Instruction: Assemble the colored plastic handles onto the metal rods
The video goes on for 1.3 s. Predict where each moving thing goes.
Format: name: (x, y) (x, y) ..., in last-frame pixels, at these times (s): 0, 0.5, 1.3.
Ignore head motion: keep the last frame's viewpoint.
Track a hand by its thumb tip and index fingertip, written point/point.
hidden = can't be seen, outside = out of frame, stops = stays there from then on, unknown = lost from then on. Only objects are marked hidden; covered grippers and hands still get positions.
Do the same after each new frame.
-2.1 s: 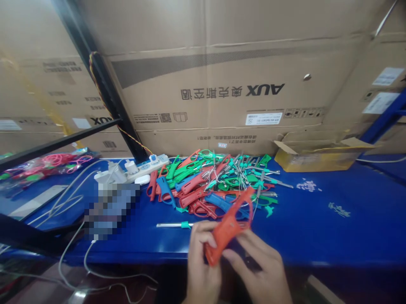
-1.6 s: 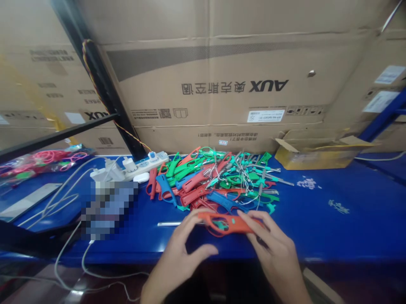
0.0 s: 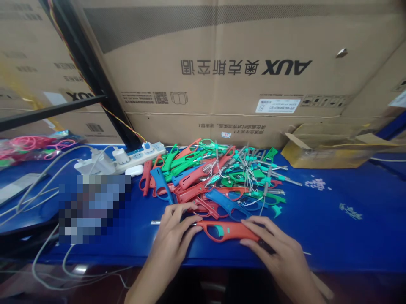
left hand: (198, 225)/(204, 220) (198, 227)/(203, 224) (198, 234)/(206, 225)
right hand: (245, 239)/(241, 223) (244, 241)/(241, 226) (245, 248)/(242, 230)

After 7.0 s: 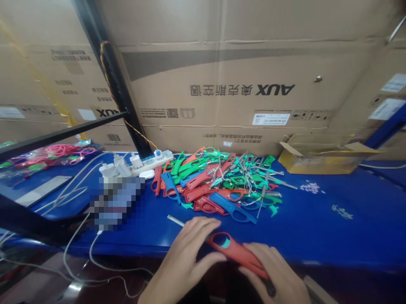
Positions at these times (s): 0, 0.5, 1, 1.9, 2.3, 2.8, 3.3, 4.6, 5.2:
red plastic handle cover: (237, 253) (220, 226) (220, 231) (222, 229) (233, 230) stops
red lighter body with metal rod: (222, 242) (207, 225) (208, 227) (213, 228) (190, 222) stops
small dark screwdriver: (269, 286) hidden hidden (333, 239) (300, 241) (259, 243) (261, 245) (275, 216) (276, 216)
left hand: (221, 257)/(223, 228) (214, 232)/(220, 218) (218, 238)/(217, 226) (229, 243)/(225, 221) (228, 234)/(233, 228) (229, 235)/(234, 230) stops
right hand: (245, 268)/(245, 246) (316, 233)/(314, 229) (338, 211)/(346, 219) (311, 219)/(313, 220) (250, 227)/(238, 219) (246, 232)/(239, 229) (243, 234)/(239, 232) (275, 207)/(273, 211) (276, 210)/(275, 210)

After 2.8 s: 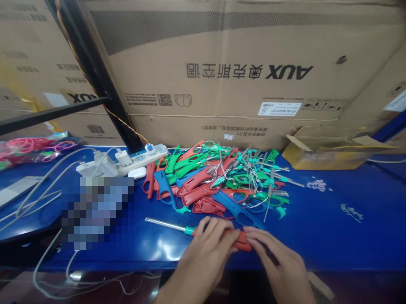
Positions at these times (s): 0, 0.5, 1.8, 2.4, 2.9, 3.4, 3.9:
small dark screwdriver: (270, 255) (274, 259) (297, 231) (298, 231) (297, 231) (276, 229) (255, 227)
right hand: (254, 241)/(246, 238) (252, 245)/(247, 242) (298, 220)/(293, 223) (299, 224)/(295, 223) (295, 220)/(294, 223) (272, 215)/(274, 211) (249, 227)/(241, 221)

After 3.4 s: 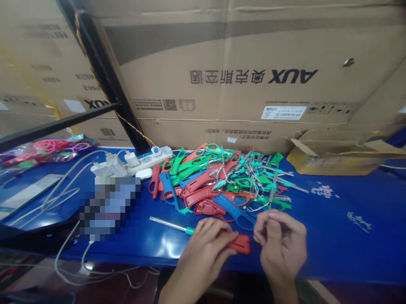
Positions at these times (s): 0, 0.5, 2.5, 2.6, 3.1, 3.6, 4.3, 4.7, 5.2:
red plastic handle cover: (240, 244) (239, 243) (239, 249) (230, 241) (242, 244) stops
red lighter body with metal rod: (193, 232) (192, 233) (201, 238) (198, 235) (201, 232) (200, 233) (198, 237) stops
small dark screwdriver: (272, 234) (252, 231) hidden (254, 227) (267, 227) (267, 230) (264, 231) stops
left hand: (235, 248)/(241, 239) (236, 250)/(241, 243) (248, 248)/(253, 237) (240, 234)/(242, 224) (251, 252)/(254, 237) (253, 252)/(252, 240) (248, 247)/(251, 241) stops
right hand: (269, 221)/(271, 216) (246, 230)/(238, 224) (271, 232)/(253, 224) (267, 230)/(251, 218) (272, 224)/(261, 211) (275, 232)/(260, 221) (271, 236)/(262, 224) (272, 240)/(261, 234) (266, 238)/(255, 223)

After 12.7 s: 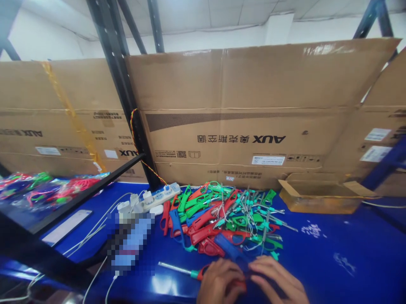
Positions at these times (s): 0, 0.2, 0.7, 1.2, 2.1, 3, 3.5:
small dark screwdriver: hidden (250, 271) (250, 272) (251, 270) (253, 275) (263, 268) (258, 279)
left hand: (246, 290)/(245, 283) (245, 288)/(245, 283) (247, 286)/(247, 284) (248, 286)/(248, 284) (247, 284)/(248, 284) (247, 286)/(248, 284) (241, 283)/(246, 271)

